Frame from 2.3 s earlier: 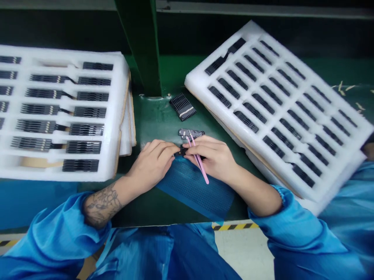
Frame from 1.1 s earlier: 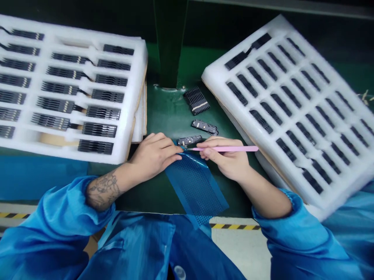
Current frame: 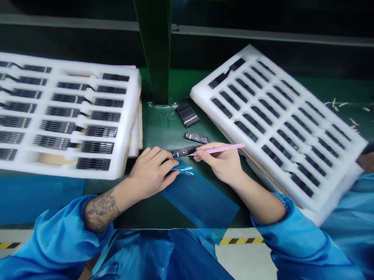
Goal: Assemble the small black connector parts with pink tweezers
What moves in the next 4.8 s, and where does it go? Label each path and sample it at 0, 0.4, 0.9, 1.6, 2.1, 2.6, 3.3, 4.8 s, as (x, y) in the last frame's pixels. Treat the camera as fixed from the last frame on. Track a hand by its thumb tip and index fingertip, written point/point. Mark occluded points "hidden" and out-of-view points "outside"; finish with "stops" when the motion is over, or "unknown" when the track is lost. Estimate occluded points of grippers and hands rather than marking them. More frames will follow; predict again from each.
pink tweezers: (217, 149) (225, 143) (222, 145) (221, 145) (221, 150) (221, 153) (213, 152) (210, 164)
blue film sheet: (200, 194) (197, 196) (197, 196) (197, 196) (197, 196) (197, 196) (197, 196) (192, 199)
flat black connector part: hidden hidden hidden hidden hidden (196, 146) (194, 145) (203, 138)
left hand: (178, 170)/(177, 163) (181, 159)/(184, 156) (181, 159)/(185, 156) (180, 158)/(189, 149) (179, 156)/(187, 150) (178, 154)/(185, 146) (175, 158)/(181, 154) (180, 178)/(176, 170)
right hand: (196, 152)/(196, 151) (202, 142)/(203, 143) (199, 144)/(200, 144) (199, 145)/(199, 145) (208, 149)/(207, 143) (205, 153)/(207, 152) (205, 151)/(203, 150) (190, 173)/(188, 166)

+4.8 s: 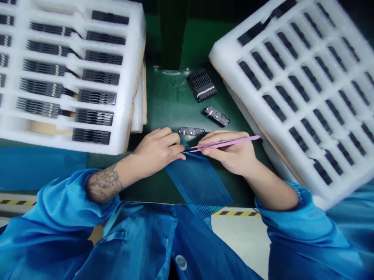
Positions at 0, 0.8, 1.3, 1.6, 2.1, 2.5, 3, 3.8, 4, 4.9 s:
pink tweezers: (225, 143) (224, 142) (244, 125) (243, 125) (241, 126) (240, 125) (241, 125) (239, 124) (243, 124) (228, 120)
blue film sheet: (199, 179) (202, 180) (209, 174) stops
flat black connector part: (217, 117) (217, 117) (217, 117) (217, 117) (217, 117) (217, 117) (217, 117) (217, 117) (217, 117) (212, 110)
left hand: (186, 157)/(182, 149) (187, 158)/(183, 149) (188, 161)/(192, 138) (187, 158)/(190, 138) (187, 158)/(191, 138) (188, 157)/(194, 136) (191, 152)/(198, 132) (191, 152)/(197, 133) (190, 152)/(196, 133) (187, 150)/(193, 138)
right hand: (199, 153)/(199, 144) (198, 149)/(198, 146) (215, 124)/(216, 126) (213, 126)/(214, 128) (213, 126)/(214, 127) (213, 125)/(214, 128) (213, 125)/(215, 127) (212, 123)/(214, 125) (218, 121)/(217, 120) (217, 118)/(218, 117)

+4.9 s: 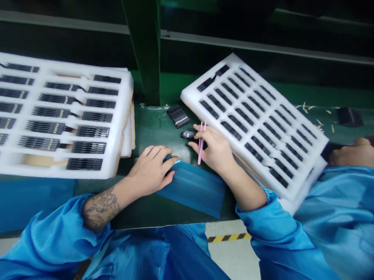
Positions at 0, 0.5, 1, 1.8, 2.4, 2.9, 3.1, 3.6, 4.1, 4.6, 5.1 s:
pink tweezers: (201, 142) (190, 162) (201, 154) (197, 161) (197, 159) (196, 160) (185, 161) (210, 168) (202, 150) (199, 151) (195, 172)
blue film sheet: (192, 188) (192, 188) (192, 188) (192, 188) (192, 188) (192, 188) (192, 188) (192, 188) (191, 182) (181, 193) (183, 197)
small stack of black connector parts: (172, 158) (174, 155) (180, 154) (11, 154) (33, 164) (35, 162) stops
small stack of black connector parts: hidden hidden hidden hidden hidden (48, 147) (41, 146) (176, 158) (183, 144) stops
left hand: (172, 170)/(177, 159) (174, 157)/(176, 149) (168, 167)/(173, 161) outside/(9, 134) (11, 177)/(33, 166) (41, 147)/(44, 143) (31, 156)/(27, 147) (183, 164)/(174, 166) (165, 178)/(167, 162) (170, 170)/(170, 155) (168, 169)/(169, 157)
right hand: (193, 142)/(193, 141) (182, 163)/(184, 163) (185, 161)/(190, 153) (185, 161)/(186, 158) (185, 161)/(186, 157) (184, 161)/(185, 156) (176, 170)/(177, 160) (185, 181)/(197, 169) (191, 150)/(195, 148) (186, 153)/(192, 154) (179, 176)/(187, 173)

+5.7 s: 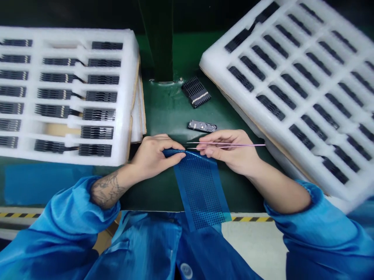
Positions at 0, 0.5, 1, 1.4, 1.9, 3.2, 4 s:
pink tweezers: (226, 145) (226, 144) (226, 145) (244, 139) (262, 128) (239, 127) (239, 128)
blue film sheet: (200, 188) (199, 188) (200, 188) (205, 189) (206, 186) (200, 177) (200, 177)
small stack of black connector parts: (202, 126) (202, 126) (202, 126) (202, 126) (206, 125) (194, 134) (194, 134)
left hand: (185, 154)/(184, 152) (185, 154)/(186, 152) (185, 153)/(185, 151) (185, 158)/(187, 152) (177, 167)/(195, 164) (186, 143)/(190, 138) (186, 143)/(189, 138)
right hand: (201, 155)/(199, 141) (198, 152)/(198, 145) (197, 151)/(199, 145) (211, 139)/(212, 137) (228, 120)/(230, 121) (208, 128)/(210, 128) (208, 128)/(210, 129)

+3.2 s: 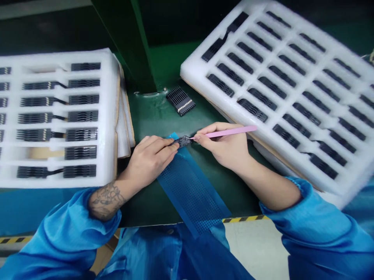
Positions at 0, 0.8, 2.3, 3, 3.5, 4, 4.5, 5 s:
pink tweezers: (224, 133) (223, 134) (216, 148) (214, 147) (212, 149) (221, 140) (225, 132) (226, 132)
blue film sheet: (192, 187) (192, 187) (196, 188) (197, 191) (201, 192) (208, 188) stops
small stack of black connector parts: (183, 142) (183, 142) (174, 127) (172, 128) (172, 127) (171, 128) (176, 129) (183, 141)
left hand: (175, 152)/(178, 147) (175, 152)/(178, 147) (175, 157)/(177, 150) (180, 159)/(176, 155) (179, 160)/(177, 155) (181, 163)/(178, 156) (169, 140)/(172, 134) (177, 152)/(180, 147)
right hand: (194, 136)/(197, 136) (194, 136)/(197, 136) (209, 148)/(184, 136) (188, 157)/(189, 151) (187, 157)/(187, 153) (192, 146)/(194, 145) (198, 135)/(200, 135) (199, 135)/(201, 136)

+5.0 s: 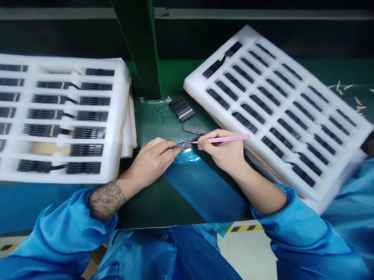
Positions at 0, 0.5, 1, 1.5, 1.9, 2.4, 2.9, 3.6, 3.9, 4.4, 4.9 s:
pink tweezers: (222, 139) (222, 139) (222, 139) (221, 141) (227, 140) (215, 143) (220, 154) (208, 151) stops
blue film sheet: (205, 187) (205, 187) (205, 187) (205, 187) (205, 187) (205, 187) (198, 183) (194, 184) stops
small stack of black connector parts: (183, 145) (183, 145) (184, 145) (183, 145) (180, 146) (183, 147) (174, 135) (179, 142) stops
flat black connector part: hidden hidden hidden hidden hidden (191, 139) (193, 131) stops
left hand: (177, 156)/(180, 151) (178, 155)/(181, 150) (178, 155)/(181, 150) (176, 154)/(184, 146) (175, 153)/(187, 146) (175, 152)/(180, 143) (173, 151)/(173, 146) (177, 156)/(177, 150) stops
right hand: (198, 140)/(199, 141) (198, 141)/(199, 142) (198, 140)/(199, 142) (198, 141)/(199, 143) (203, 136)/(204, 138) (200, 143)/(200, 145) (212, 154)/(196, 133) (188, 157)/(188, 150) (187, 156)/(187, 150) (187, 156)/(187, 153) (187, 156)/(187, 154)

